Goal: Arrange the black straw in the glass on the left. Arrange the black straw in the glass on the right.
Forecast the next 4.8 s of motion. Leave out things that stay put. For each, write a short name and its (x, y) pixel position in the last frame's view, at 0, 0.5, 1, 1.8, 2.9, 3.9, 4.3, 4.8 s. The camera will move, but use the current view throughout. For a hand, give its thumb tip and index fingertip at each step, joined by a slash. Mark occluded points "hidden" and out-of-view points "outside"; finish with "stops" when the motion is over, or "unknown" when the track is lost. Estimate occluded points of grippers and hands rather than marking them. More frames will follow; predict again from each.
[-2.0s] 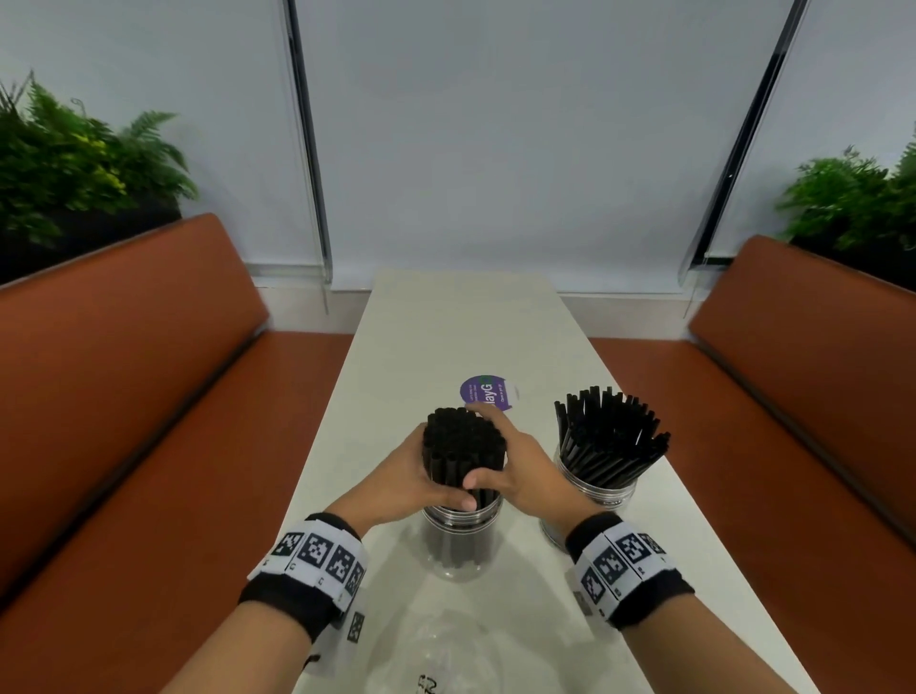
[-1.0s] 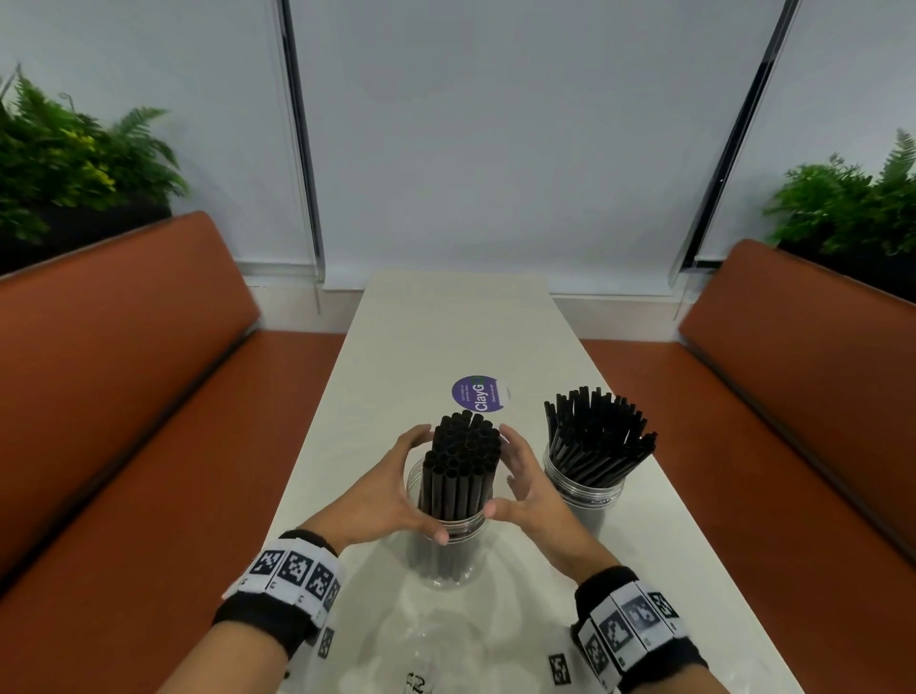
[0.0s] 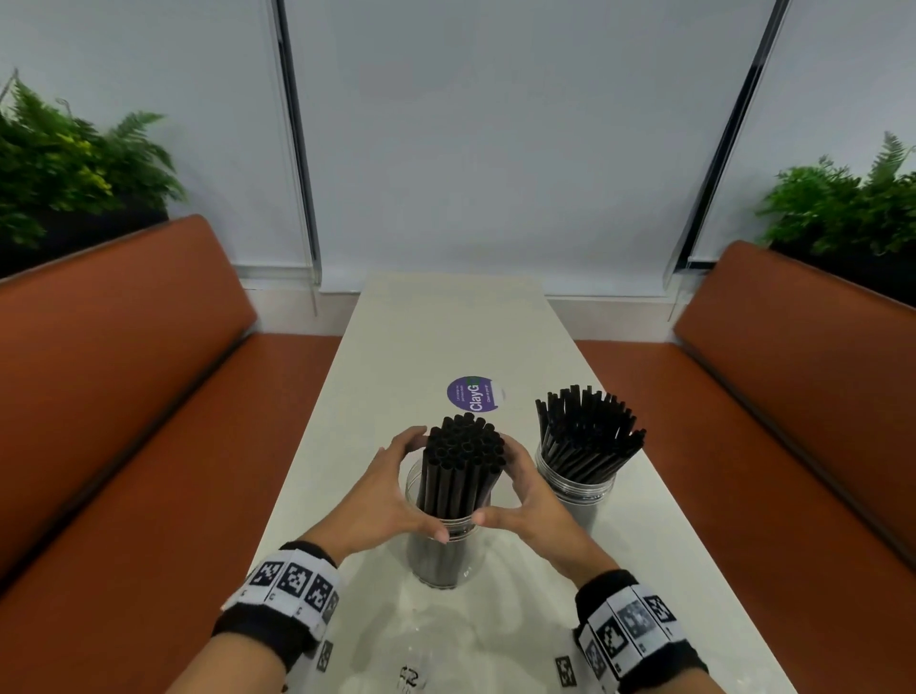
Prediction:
bundle of thin black straws: (587, 436) (587, 436) (587, 436) (587, 436) (610, 435) (598, 445) (600, 431) (603, 448)
clear glass jar: (572, 499) (572, 499) (572, 499) (591, 511) (644, 516) stops
left hand: (455, 539)/(435, 427) (490, 509)/(472, 419) (458, 562)/(424, 429) (642, 536)/(591, 488) (646, 405)/(586, 386) (637, 489)/(565, 409) (623, 473)/(592, 408) (646, 494)/(579, 415)
right hand: (464, 520)/(484, 435) (443, 493)/(465, 426) (472, 530)/(492, 445) (674, 571)/(667, 523) (586, 462)/(622, 413) (596, 479)/(589, 414) (579, 466)/(585, 419) (607, 486)/(598, 413)

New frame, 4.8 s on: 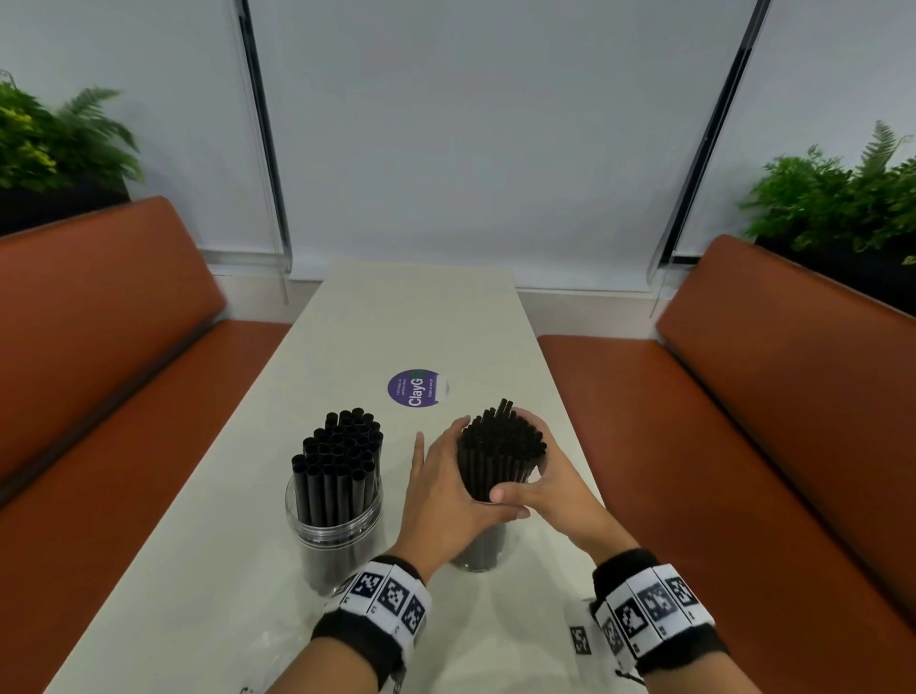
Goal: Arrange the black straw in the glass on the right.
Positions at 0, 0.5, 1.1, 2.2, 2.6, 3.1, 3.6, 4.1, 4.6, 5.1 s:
bundle of thin black straws: (498, 452) (507, 424) (500, 450) (510, 452) (507, 451) (512, 441) (498, 458) (506, 445) (508, 453) (503, 456)
left hand: (532, 504)/(480, 415) (510, 460)/(478, 393) (520, 501)/(495, 439) (547, 516)/(478, 408) (529, 514)/(466, 425) (528, 469)/(516, 400) (531, 508)/(482, 424) (524, 485)/(512, 422) (530, 498)/(494, 418) (532, 527)/(489, 432)
right hand: (486, 495)/(501, 413) (475, 458)/(509, 383) (470, 499)/(486, 438) (496, 481)/(506, 403) (484, 495)/(500, 425) (466, 475)/(537, 403) (483, 482)/(487, 429) (472, 487)/(500, 418) (481, 485)/(500, 425) (492, 512)/(508, 432)

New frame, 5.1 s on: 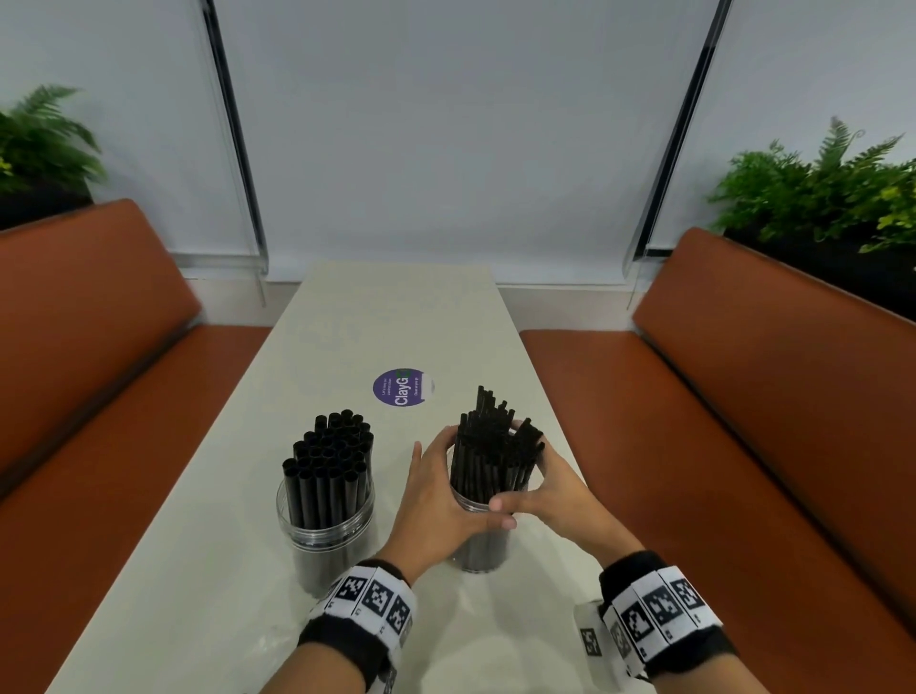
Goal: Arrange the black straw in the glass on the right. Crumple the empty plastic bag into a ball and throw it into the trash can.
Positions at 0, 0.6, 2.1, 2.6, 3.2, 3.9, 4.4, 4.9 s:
bundle of thin black straws: (492, 451) (502, 416) (501, 453) (498, 460) (493, 467) stops
clear plastic bag with recycling mark: (260, 667) (260, 667) (260, 667) (260, 667) (260, 667) outside outside outside
left hand: (522, 519)/(478, 428) (533, 472)/(478, 378) (521, 490)/(504, 437) (529, 525)/(494, 449) (506, 549)/(468, 491) outside outside outside
right hand: (483, 506)/(496, 428) (483, 447)/(504, 374) (474, 496)/(502, 422) (480, 504)/(496, 439) (501, 542)/(533, 458) outside outside/(422, 667) outside/(385, 693)

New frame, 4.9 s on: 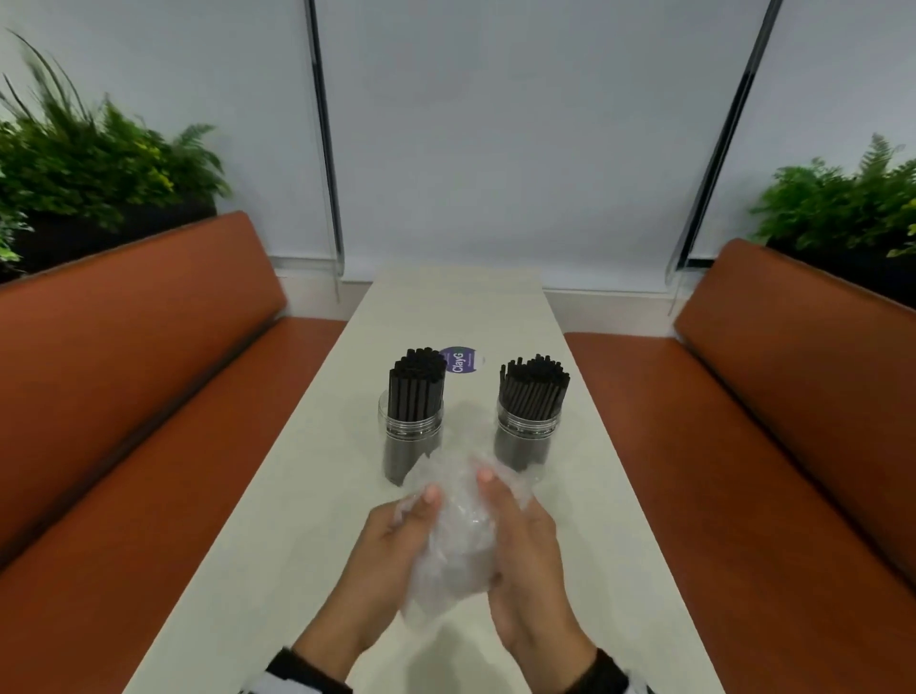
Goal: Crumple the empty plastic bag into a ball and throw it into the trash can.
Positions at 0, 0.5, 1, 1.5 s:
clear plastic bag with recycling mark: (448, 537) (388, 515) (424, 536) (556, 578)
clear plastic bag: (462, 529) (385, 520) (410, 543) (562, 581)
left hand: (444, 482)/(477, 502) (385, 462)/(373, 485) (424, 569)/(389, 516) (544, 462)/(574, 483)
right hand: (472, 465)/(467, 449) (397, 490)/(366, 502) (422, 489)/(412, 486) (527, 570)/(527, 510)

